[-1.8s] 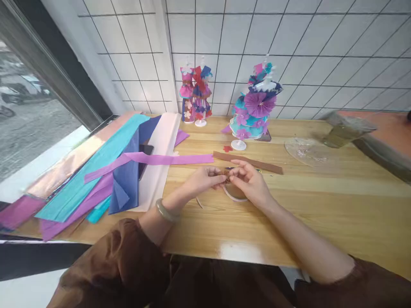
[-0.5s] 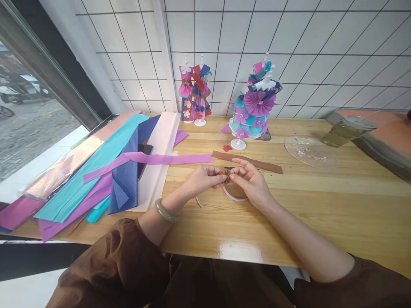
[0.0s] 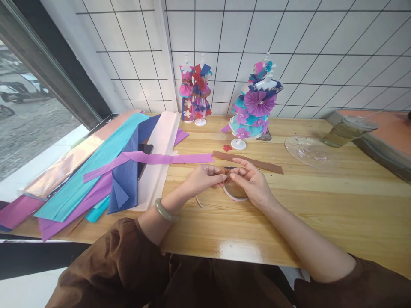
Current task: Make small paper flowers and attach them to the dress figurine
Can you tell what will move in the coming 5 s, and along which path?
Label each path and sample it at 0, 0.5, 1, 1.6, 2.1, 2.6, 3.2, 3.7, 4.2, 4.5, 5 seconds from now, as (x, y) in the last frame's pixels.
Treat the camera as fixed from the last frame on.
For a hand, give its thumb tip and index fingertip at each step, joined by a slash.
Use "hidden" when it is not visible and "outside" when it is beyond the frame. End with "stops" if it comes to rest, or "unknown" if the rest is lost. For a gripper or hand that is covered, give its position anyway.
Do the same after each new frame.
small brown pleated paper flower: (226, 174) (225, 173) (226, 174) (229, 178) (228, 175) (228, 171) (228, 173) (231, 169) (237, 164) (244, 161) (234, 164)
right hand: (232, 174)/(233, 160) (229, 176)/(230, 162) (230, 175)/(232, 161) (234, 172)/(234, 160) (236, 168)/(234, 161) (231, 173)/(232, 161) (231, 173)/(232, 160) (237, 168)/(239, 159) (242, 166)/(243, 156) (247, 164)/(249, 153) (242, 165)/(241, 156)

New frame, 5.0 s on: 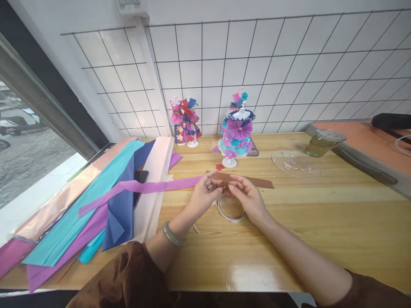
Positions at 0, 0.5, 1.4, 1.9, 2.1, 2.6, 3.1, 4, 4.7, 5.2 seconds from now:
small brown pleated paper flower: (225, 185) (224, 186) (225, 191) (225, 193) (225, 193) (225, 192) (225, 189) (223, 187) (223, 186) (196, 169)
left hand: (226, 189)/(219, 172) (227, 191)/(220, 173) (226, 194)/(219, 173) (224, 195)/(221, 173) (223, 195)/(222, 173) (224, 195)/(222, 173) (228, 194)/(220, 171) (224, 189)/(217, 170) (227, 191)/(218, 171) (199, 171)/(189, 160)
right hand: (232, 186)/(231, 176) (230, 187)/(230, 177) (229, 189)/(229, 178) (229, 189)/(227, 178) (229, 189)/(228, 179) (228, 189)/(227, 179) (232, 186)/(232, 177) (228, 190)/(228, 178) (227, 191)/(227, 179) (247, 176)/(248, 167)

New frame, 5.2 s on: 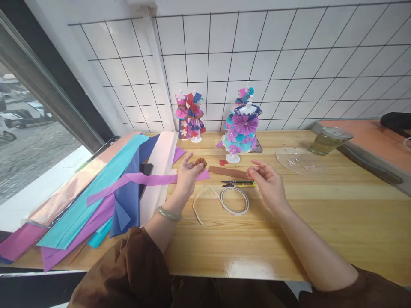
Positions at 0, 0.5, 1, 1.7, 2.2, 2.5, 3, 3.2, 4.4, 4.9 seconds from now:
small brown pleated paper flower: (200, 163) (207, 166) (216, 174) (220, 177) (221, 180) (221, 180) (221, 181) (219, 174) stops
yellow and black thread snips: (238, 184) (234, 181) (235, 175) (234, 180) (237, 182) (236, 182) (237, 183) (236, 178) stops
left hand: (203, 165)/(193, 154) (209, 169)/(202, 156) (219, 178)/(215, 161) (222, 180)/(219, 162) (222, 182)/(223, 165) (223, 183)/(224, 166) (223, 183)/(225, 166) (223, 178)/(217, 160) (218, 181)/(220, 163) (219, 180)/(219, 163)
right hand: (251, 171)/(252, 162) (240, 185)/(228, 178) (238, 179)/(231, 175) (234, 184)/(228, 177) (234, 186)/(228, 177) (235, 187)/(228, 178) (236, 187)/(229, 178) (238, 182)/(231, 174) (234, 185)/(226, 178) (234, 184)/(227, 178)

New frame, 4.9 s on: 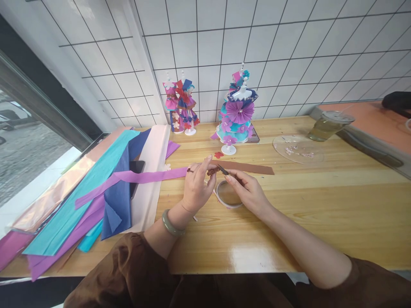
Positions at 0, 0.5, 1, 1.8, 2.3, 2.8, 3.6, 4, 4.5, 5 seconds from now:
small brown pleated paper flower: (213, 169) (212, 170) (216, 170) (218, 177) (217, 177) (217, 178) (221, 180) (222, 178) (221, 178) (220, 174)
yellow and black thread snips: (229, 175) (229, 175) (231, 170) (233, 176) (233, 177) (237, 174) stops
left hand: (213, 175)/(212, 157) (213, 175)/(211, 156) (219, 173)/(205, 152) (219, 179)/(218, 156) (219, 180)/(218, 157) (219, 180)/(218, 157) (228, 187)/(219, 159) (226, 184)/(218, 158) stops
right hand: (229, 178)/(221, 172) (229, 178)/(222, 174) (233, 175)/(226, 170) (232, 183)/(227, 171) (232, 183)/(226, 174) (236, 178)/(231, 172) (226, 181)/(225, 179) (229, 178)/(229, 176) (226, 180)/(225, 178) (226, 179)/(227, 172)

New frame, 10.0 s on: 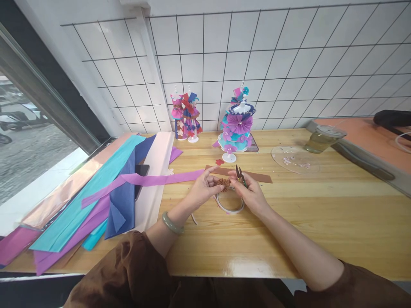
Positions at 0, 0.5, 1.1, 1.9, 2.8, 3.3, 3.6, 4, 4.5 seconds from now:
small brown pleated paper flower: (224, 184) (223, 181) (223, 183) (221, 186) (220, 188) (215, 176) (214, 177) (216, 178) (209, 173)
yellow and black thread snips: (241, 178) (240, 179) (240, 179) (232, 185) (233, 185) (230, 179) (228, 180) (228, 181) (233, 175)
left hand: (226, 187)/(219, 167) (225, 185)/(217, 165) (223, 184)/(220, 166) (220, 187)/(223, 167) (220, 187)/(224, 169) (217, 180)/(210, 159) (216, 181)/(210, 160) (218, 182)/(214, 163) (212, 176)/(204, 158)
right hand: (233, 180)/(229, 174) (229, 184)/(229, 174) (231, 184)/(228, 175) (232, 186)/(224, 179) (234, 185)/(227, 188) (233, 181)/(226, 182) (230, 182)/(224, 182) (230, 183)/(224, 184) (234, 179)/(229, 173)

